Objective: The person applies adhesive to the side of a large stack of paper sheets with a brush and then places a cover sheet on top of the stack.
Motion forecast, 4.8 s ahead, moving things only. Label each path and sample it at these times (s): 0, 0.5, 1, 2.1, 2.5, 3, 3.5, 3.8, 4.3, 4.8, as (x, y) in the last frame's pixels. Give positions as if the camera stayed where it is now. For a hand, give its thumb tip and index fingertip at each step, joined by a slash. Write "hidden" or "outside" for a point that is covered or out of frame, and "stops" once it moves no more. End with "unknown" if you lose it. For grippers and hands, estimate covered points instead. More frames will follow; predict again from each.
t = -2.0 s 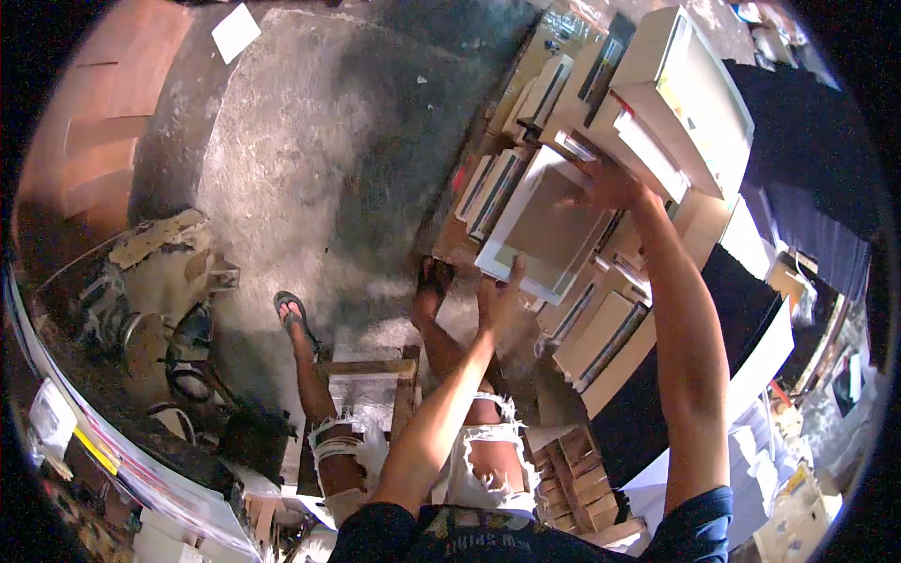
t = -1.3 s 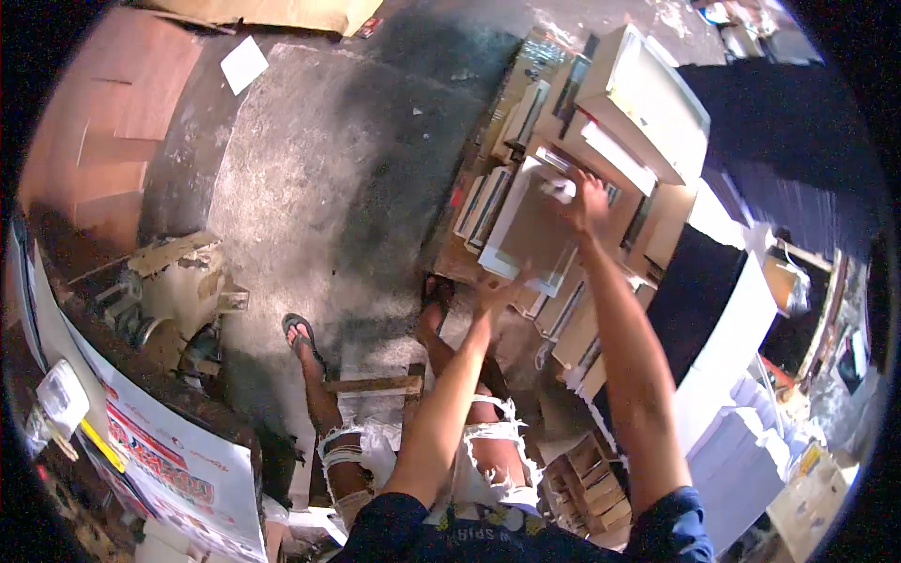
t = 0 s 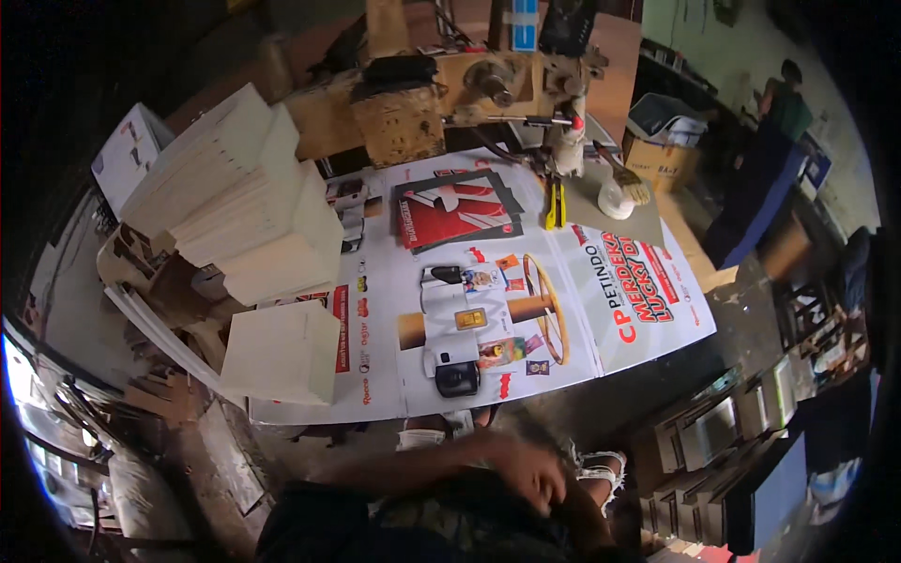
thick stack of cream paper sheets: (282, 355) (282, 355) (282, 355) (282, 355) (282, 355) (282, 355) (292, 352) (333, 350) (499, 342) (501, 349)
dark grey cover sheet with red logo: hidden hidden (443, 218) (594, 343) (674, 319) (660, 318) stops
red and white printed cover sheet: (453, 211) (456, 221) (387, 209) stops
left hand: (548, 496)/(556, 491) (436, 246)/(448, 215) (454, 228)/(460, 198) (512, 374)/(516, 340) (501, 366)/(499, 334) (221, 374)/(206, 370) (240, 393)/(249, 392) (286, 400)/(286, 394) (433, 388)/(426, 380) (436, 401)/(430, 384)
right hand: (525, 444)/(527, 432) (508, 435)/(509, 424) (500, 431)/(500, 422) (636, 371)/(634, 367) (705, 350)/(701, 350) (507, 374)/(500, 372) (318, 372)/(335, 338) (388, 347)/(398, 332) (633, 336)/(583, 331) (592, 380)/(581, 376)

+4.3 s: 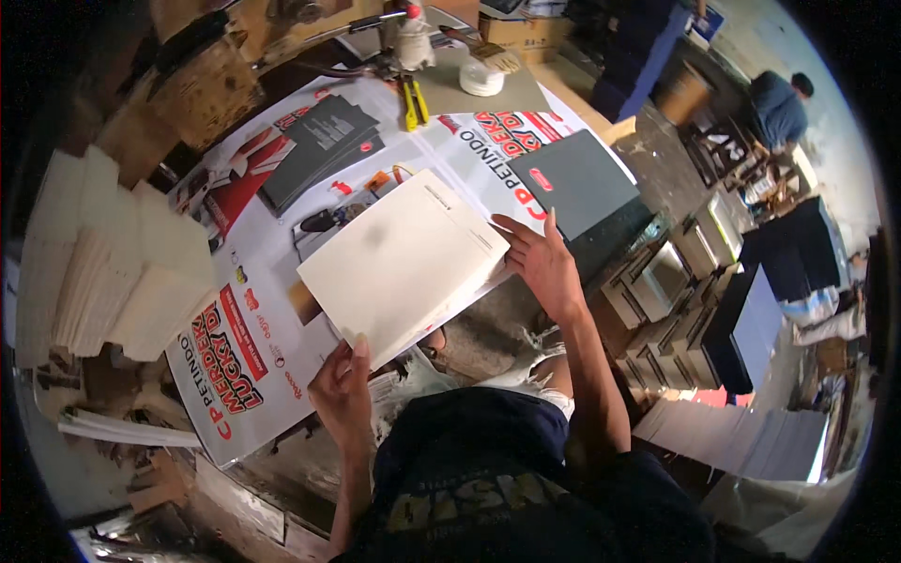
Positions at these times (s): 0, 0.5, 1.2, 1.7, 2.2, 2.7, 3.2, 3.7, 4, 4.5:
thick stack of cream paper sheets: (404, 267) (409, 275) (407, 358) (359, 283) (356, 274) (389, 292) (399, 297) (354, 331) (372, 328) (355, 316)
left hand: (356, 346)/(348, 338) (367, 356)/(354, 339) (380, 407)/(360, 370) (344, 345)/(321, 319) (352, 344)/(322, 302) (358, 342)/(342, 336) (324, 366)/(319, 376) (267, 356)/(263, 342) (285, 334)/(283, 325) (279, 325)/(306, 317)
right hand: (554, 211)/(495, 221) (524, 274)/(510, 269) (488, 387)/(472, 308) (422, 307)/(421, 230) (415, 314)/(409, 241) (505, 216)/(502, 209) (490, 321)/(512, 255) (475, 342)/(483, 319) (460, 329)/(461, 314) (561, 195)/(567, 166)

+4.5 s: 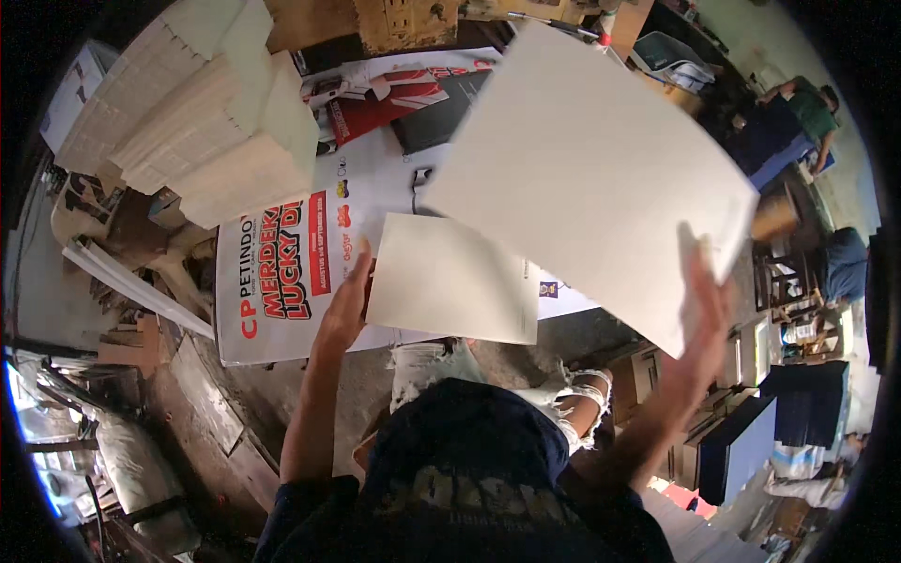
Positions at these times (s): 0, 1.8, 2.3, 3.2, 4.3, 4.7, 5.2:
thick stack of cream paper sheets: (456, 279) (446, 273) (447, 219) (451, 229) (476, 244) (504, 251) (465, 334)
left hand: (363, 255)/(383, 260) (393, 299)/(384, 255) (452, 273)/(411, 218) (439, 290)/(394, 241) (378, 271)/(413, 251) (429, 262)/(438, 262) (386, 369)/(384, 322)
right hand: (681, 259)/(684, 237) (498, 305)/(561, 214) (474, 292)/(533, 212) (474, 306)/(539, 230) (540, 285)/(556, 217) (515, 308)/(510, 264) (515, 386)/(511, 353)

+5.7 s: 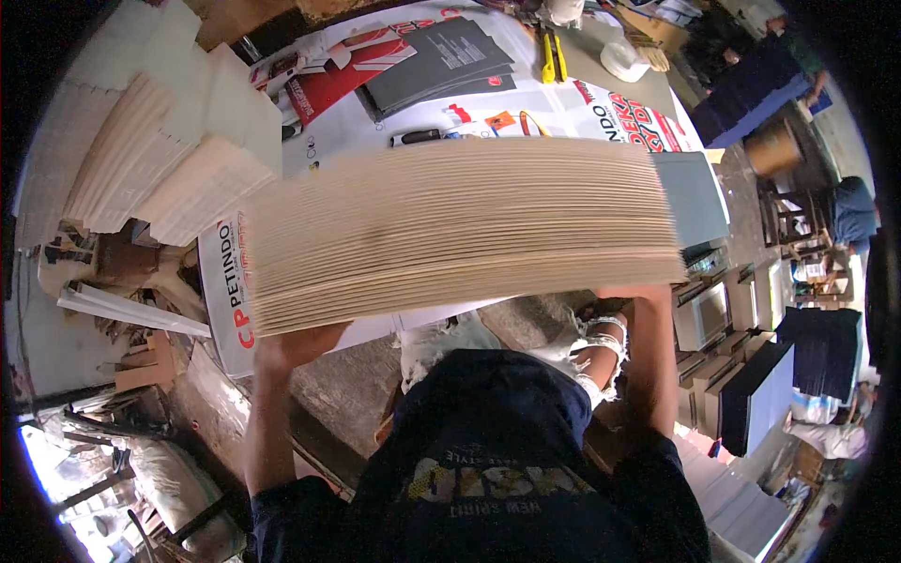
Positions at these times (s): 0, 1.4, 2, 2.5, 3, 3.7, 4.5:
thick stack of cream paper sheets: (458, 232) (448, 232) (418, 230) (417, 238) (418, 240) (444, 222) (456, 221)
left hand: (378, 313)/(371, 277) (417, 297)/(396, 263) (423, 294)/(392, 237) (432, 295)/(379, 228) (380, 304)/(276, 196) (447, 282)/(319, 177) (447, 284)/(331, 190)
right hand: (553, 275)/(564, 206) (508, 265)/(550, 142) (493, 254)/(466, 155) (500, 249)/(468, 158) (514, 251)/(523, 197) (491, 307)/(547, 147) (450, 111)/(441, 90)

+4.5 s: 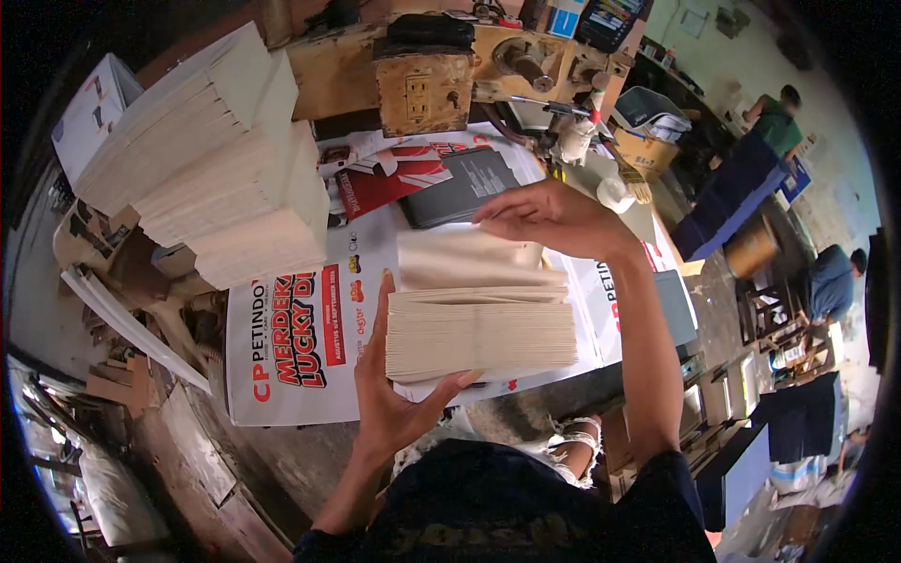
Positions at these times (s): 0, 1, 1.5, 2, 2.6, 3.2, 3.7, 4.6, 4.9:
thick stack of cream paper sheets: (479, 327) (466, 298) (469, 309) (472, 304) (479, 303) (480, 316) (487, 313) (473, 306) (476, 330)
left hand: (467, 372)/(387, 287) (443, 328)/(399, 267) (463, 379)/(383, 282) (407, 373)/(360, 326) (439, 377)/(399, 314) (459, 365)/(414, 299) (462, 363)/(426, 313) (442, 366)/(431, 332) (444, 376)/(413, 315)
right hand: (486, 245)/(477, 224) (597, 353)/(587, 313) (509, 368)/(507, 340) (502, 360)/(507, 328) (527, 343)/(577, 283) (486, 368)/(547, 263) (487, 368)/(511, 316) (488, 348)/(538, 278) (492, 367)/(534, 301)

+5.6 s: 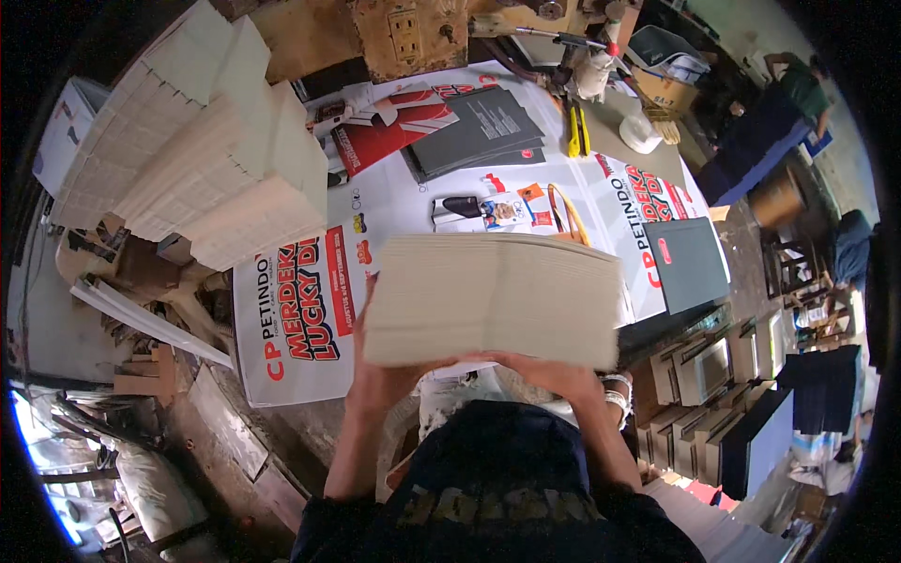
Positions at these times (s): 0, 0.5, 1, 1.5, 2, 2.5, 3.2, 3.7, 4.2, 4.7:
thick stack of cream paper sheets: (493, 301) (436, 299) (441, 309) (460, 312) (479, 374) (492, 381) (430, 284) (455, 271) (453, 292) (463, 298)
left hand: (467, 343)/(434, 294) (426, 359)/(410, 335) (364, 321)/(343, 299) (417, 323)/(413, 313) (341, 402)/(389, 384) (460, 442)/(451, 372) (406, 328)/(387, 285) (429, 331)/(409, 290) (419, 348)/(410, 316) (430, 353)/(418, 305)
right hand: (501, 346)/(513, 311) (485, 354)/(524, 284) (502, 375)/(506, 325) (619, 331)/(586, 364) (531, 439)/(516, 403) (554, 440)/(557, 373) (510, 341)/(536, 271) (525, 329)/(549, 265) (525, 332)/(543, 264) (522, 330)/(540, 265)

